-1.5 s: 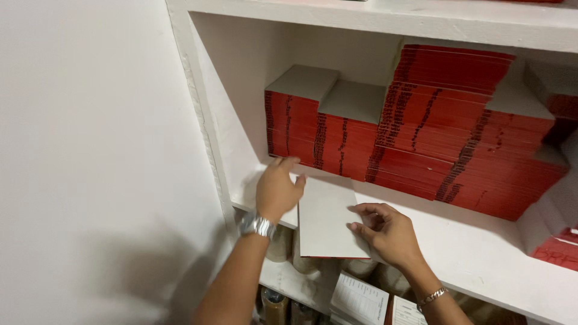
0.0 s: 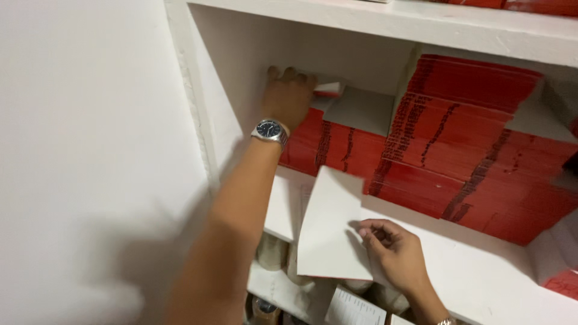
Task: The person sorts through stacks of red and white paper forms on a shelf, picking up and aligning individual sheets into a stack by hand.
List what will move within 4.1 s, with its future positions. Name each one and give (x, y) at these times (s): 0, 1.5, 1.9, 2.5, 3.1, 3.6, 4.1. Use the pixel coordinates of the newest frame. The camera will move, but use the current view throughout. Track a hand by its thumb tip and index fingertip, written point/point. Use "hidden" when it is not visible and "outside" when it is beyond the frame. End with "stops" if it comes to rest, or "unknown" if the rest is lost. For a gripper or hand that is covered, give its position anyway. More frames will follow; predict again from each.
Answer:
bundle of red-edged form pads: (332, 227) (332, 235) (331, 234) (330, 239) (322, 229) (290, 211) (290, 215)
left hand: (304, 95)/(312, 91) (339, 291)/(315, 243) (337, 288)/(319, 252) (326, 281)/(293, 236) (304, 232)/(294, 217) (273, 212)/(272, 204) (268, 215)/(268, 212)
right hand: (364, 237)/(361, 232) (342, 244)/(362, 213) (345, 233)/(358, 208) (352, 245)/(358, 228) (350, 235)/(359, 213) (307, 117)/(318, 102) (326, 114)/(323, 113)

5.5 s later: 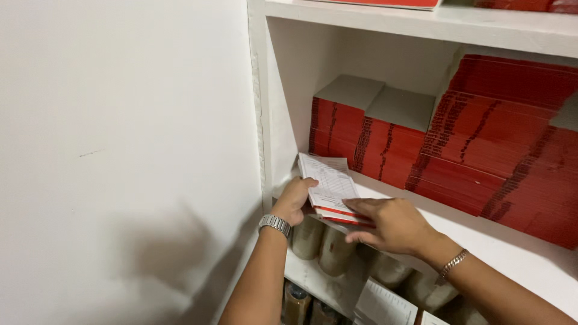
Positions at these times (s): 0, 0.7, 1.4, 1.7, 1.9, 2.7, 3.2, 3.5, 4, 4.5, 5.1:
gray-backed form pad with red spine: (350, 91) (350, 91) (346, 91) (346, 89) (347, 91) (328, 186) (334, 190) stops
left hand: (326, 183)/(321, 184) (319, 184)/(317, 185) (321, 186)/(320, 187) (318, 184)/(317, 188) (310, 174)/(317, 182) (312, 174)/(322, 181) (317, 182)/(316, 187) stops
right hand: (349, 243)/(350, 212) (359, 113)/(366, 94) (348, 108)/(358, 102) (352, 102)/(358, 103) (359, 106)/(363, 118) (358, 227)/(346, 205) (356, 159)/(359, 156) (349, 111)/(359, 107) (350, 105)/(358, 106) (352, 106)/(361, 115) (344, 134)/(346, 124)

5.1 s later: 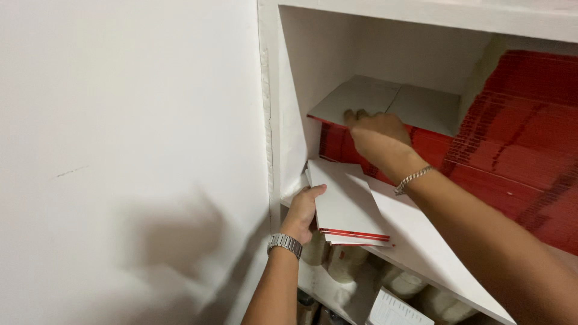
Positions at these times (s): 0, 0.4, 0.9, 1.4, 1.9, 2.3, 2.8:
bundle of red-edged form pads: (347, 202) (346, 205) (343, 202) (348, 200) (377, 217) (441, 208) (460, 239)
gray-backed form pad with red spine: (355, 103) (346, 128) (342, 191) (347, 196) hidden hidden hidden
left hand: (328, 188)/(328, 195) (300, 160)/(314, 176) (321, 177)/(329, 183) (333, 198)/(328, 196) (361, 224)/(348, 200) (428, 247)/(393, 206) (424, 241)/(407, 202)
right hand: (359, 138)/(361, 127) (368, 175)/(355, 160) (375, 235)/(361, 218) (374, 144)/(373, 128) (461, 267)/(462, 256) (474, 247)/(492, 228) (475, 271)/(493, 247)

